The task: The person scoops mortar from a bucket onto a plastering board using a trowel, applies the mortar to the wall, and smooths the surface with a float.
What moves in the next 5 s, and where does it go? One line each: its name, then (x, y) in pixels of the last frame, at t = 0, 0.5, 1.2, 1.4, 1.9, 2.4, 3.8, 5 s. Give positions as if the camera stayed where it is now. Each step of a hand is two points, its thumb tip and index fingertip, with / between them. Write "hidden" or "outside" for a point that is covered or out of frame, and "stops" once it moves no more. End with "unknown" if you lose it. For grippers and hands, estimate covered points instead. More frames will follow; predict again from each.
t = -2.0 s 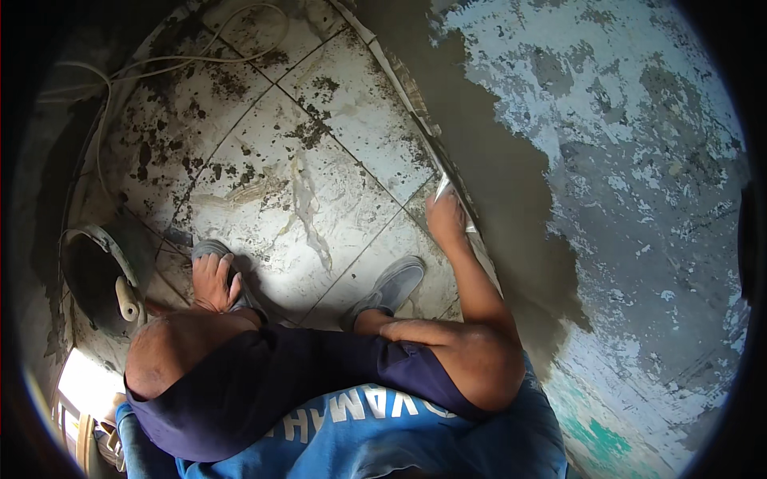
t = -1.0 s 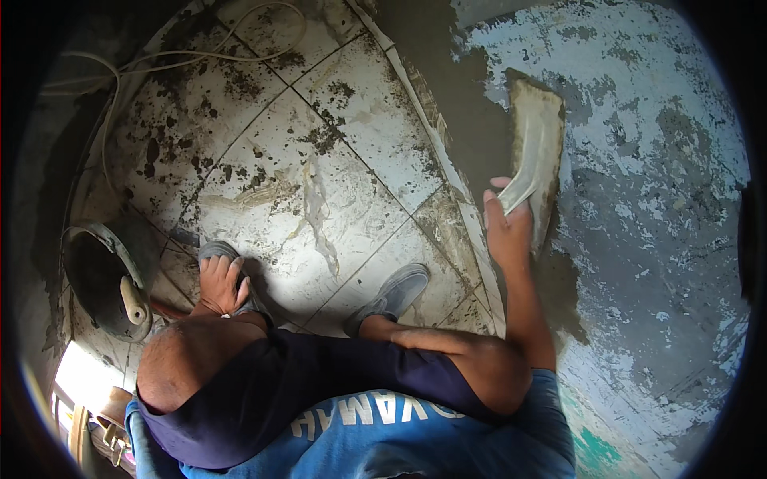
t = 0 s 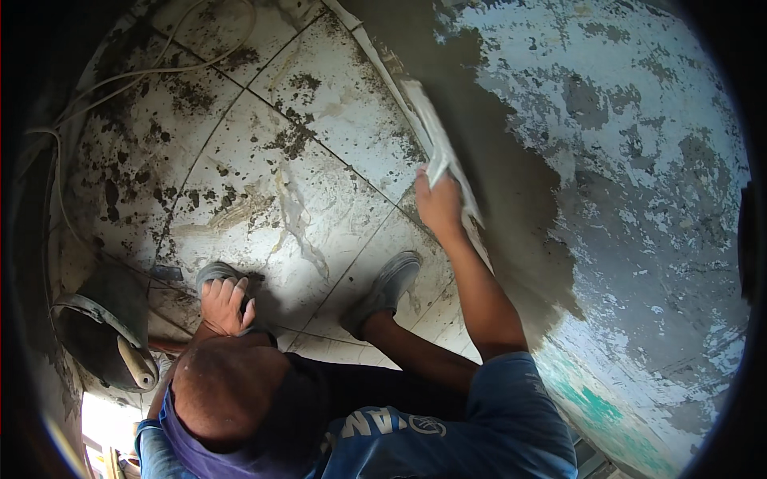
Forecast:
white plastering float: (441, 147) (576, 157) (569, 155) (547, 163) (457, 73) (520, 196) (478, 160) (452, 90)
right hand: (424, 172)/(427, 171) (503, 187)/(498, 184) (502, 187)/(499, 180) (487, 198)/(482, 192) (397, 92)/(385, 93) (465, 188)/(458, 187) (460, 189)/(462, 192) (426, 119)/(435, 121)

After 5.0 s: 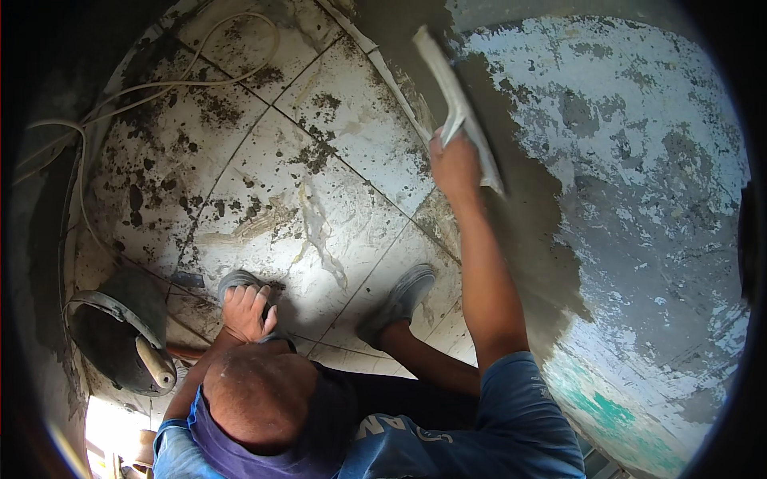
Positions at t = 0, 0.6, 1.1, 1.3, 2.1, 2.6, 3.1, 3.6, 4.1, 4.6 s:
white plastering float: (460, 108) (436, 177) (470, 178) (543, 166) (449, 143) (567, 129) (477, 73) (533, 198) (452, 171) (500, 85)
right hand: (437, 135)/(446, 138) (428, 202)/(445, 192) (459, 202)/(469, 200) (509, 198)/(508, 195) (437, 169)/(449, 171) (474, 139)/(470, 133) (414, 80)/(416, 73) (472, 217)/(473, 203) (438, 189)/(456, 180) (465, 116)/(481, 103)

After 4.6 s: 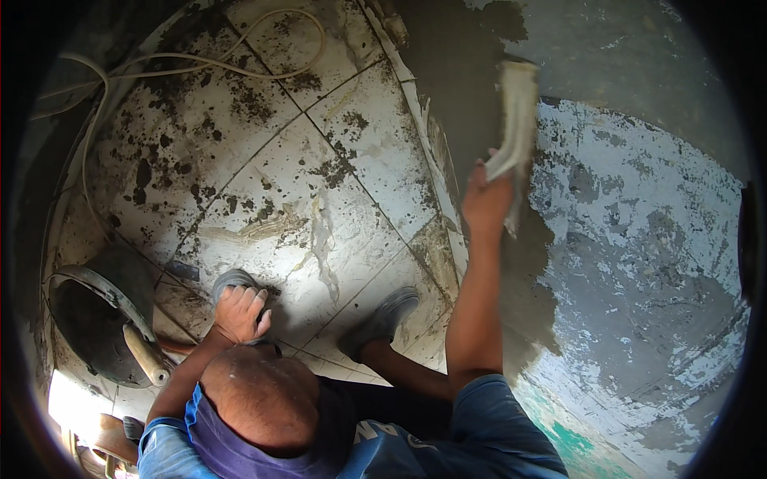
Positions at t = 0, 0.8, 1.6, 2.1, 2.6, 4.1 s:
white plastering float: (516, 141) (436, 174) (430, 189) (464, 145) (424, 148) (559, 195)
right hand: (480, 164)/(495, 153) (423, 193)/(441, 191) (417, 206)/(441, 200) (443, 165)/(458, 162) (414, 165)/(429, 158) (519, 208)/(531, 199)

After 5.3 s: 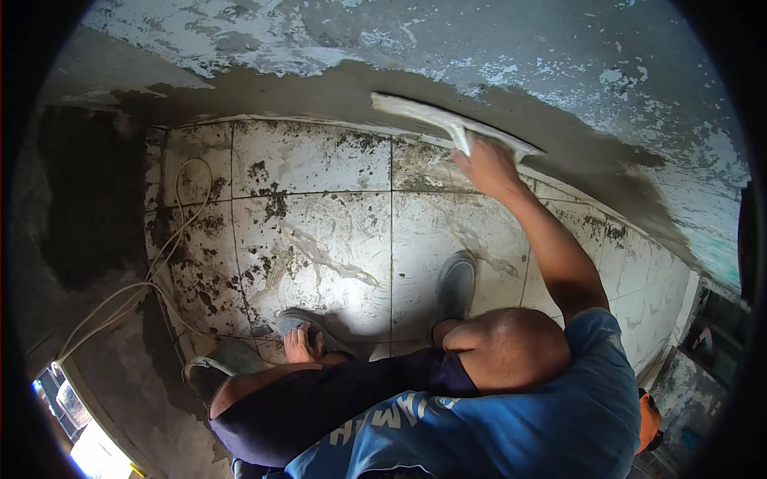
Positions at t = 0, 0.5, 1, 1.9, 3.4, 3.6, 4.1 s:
white plastering float: (455, 121) (486, 161) (477, 111) (440, 118) (299, 261) (222, 376) (250, 460)
left hand: (319, 334)/(308, 324) (319, 332)/(308, 322) (322, 331)/(309, 320) (321, 333)/(309, 321) (308, 332)/(295, 314) (242, 385)/(239, 373) (253, 467)/(246, 459)
right hand: (459, 153)/(470, 145) (489, 186)/(498, 170) (478, 145)/(491, 131) (434, 150)/(451, 129) (322, 254)/(314, 251) (232, 365)/(226, 362) (252, 427)/(233, 410)

